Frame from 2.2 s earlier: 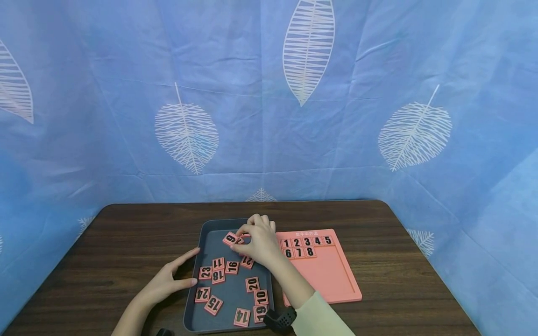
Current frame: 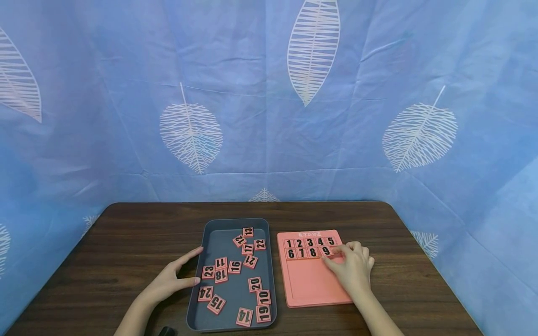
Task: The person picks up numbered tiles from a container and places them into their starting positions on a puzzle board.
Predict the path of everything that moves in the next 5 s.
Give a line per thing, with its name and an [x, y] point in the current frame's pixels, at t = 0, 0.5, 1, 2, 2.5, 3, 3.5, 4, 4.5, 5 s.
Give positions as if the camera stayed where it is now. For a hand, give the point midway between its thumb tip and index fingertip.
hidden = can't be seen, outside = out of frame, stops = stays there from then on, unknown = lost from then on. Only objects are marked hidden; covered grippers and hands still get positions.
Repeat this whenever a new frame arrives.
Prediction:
pink number 10 tile: [264, 298] [264, 298] [264, 298] [264, 298] [264, 298] [264, 298] [263, 297] [262, 295] [259, 289] [268, 275]
right hand: [332, 256] [332, 258] [334, 256] [292, 269] [272, 287] [267, 295] [270, 299] [271, 300] [267, 294] [276, 281]

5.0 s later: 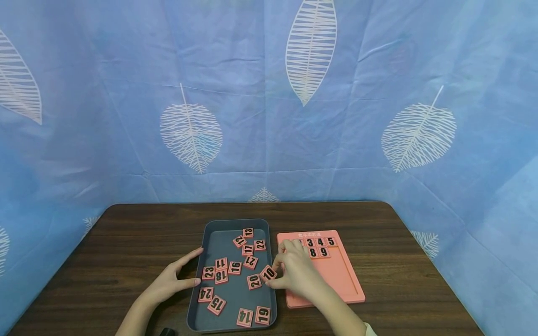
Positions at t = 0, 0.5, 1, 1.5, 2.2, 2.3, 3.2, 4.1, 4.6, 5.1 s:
pink number 10 tile: [268, 274] [290, 266] [315, 255] [328, 251] [334, 251] stops
right hand: [276, 281] [297, 272] [323, 259] [336, 256] [342, 257] [342, 257] [344, 257] [322, 251] [288, 261] [259, 268]

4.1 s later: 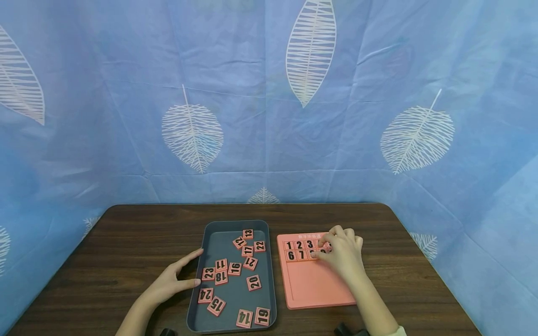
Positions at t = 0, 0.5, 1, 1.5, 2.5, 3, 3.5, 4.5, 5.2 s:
pink number 11 tile: [221, 264] [221, 264] [221, 264] [221, 264] [221, 264] [221, 264] [221, 266] [228, 259] [245, 253]
right hand: [322, 252] [287, 261] [259, 268] [238, 259] [227, 261] [228, 263] [227, 265] [236, 261] [254, 258]

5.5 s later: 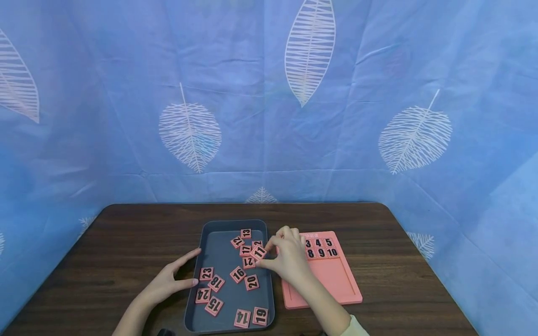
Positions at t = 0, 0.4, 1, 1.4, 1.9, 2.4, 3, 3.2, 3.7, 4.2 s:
pink number 11 tile: [259, 253] [284, 256] [293, 267] stops
right hand: [266, 260] [291, 262] [300, 274] [300, 275] [300, 271] [292, 266] [265, 263] [258, 258] [249, 239] [247, 239]

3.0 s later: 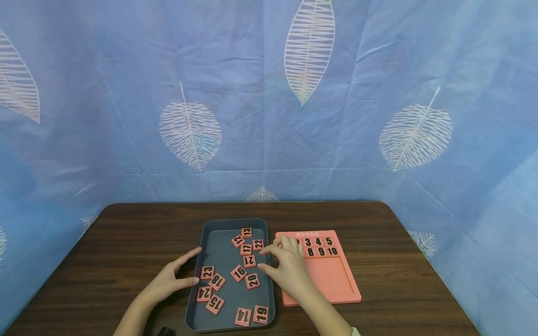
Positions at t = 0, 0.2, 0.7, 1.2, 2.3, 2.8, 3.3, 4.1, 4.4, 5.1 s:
pink number 12 tile: [237, 241] [237, 241] [237, 241] [237, 241] [239, 240] [248, 230] [272, 239] [304, 258] [304, 263] [302, 263]
right hand: [264, 261] [258, 256] [249, 237] [247, 238] [248, 240] [258, 235] [280, 244] [311, 265] [311, 270] [309, 270]

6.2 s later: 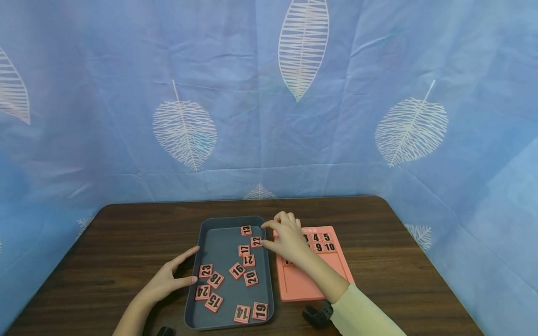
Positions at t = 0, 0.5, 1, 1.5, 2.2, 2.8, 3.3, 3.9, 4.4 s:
pink number 13 tile: [246, 231] [246, 231] [246, 230] [245, 231] [246, 229] [252, 224] [274, 229] [304, 245] [313, 257]
right hand: [267, 236] [254, 229] [253, 230] [254, 232] [254, 231] [261, 228] [283, 234] [311, 251] [321, 263]

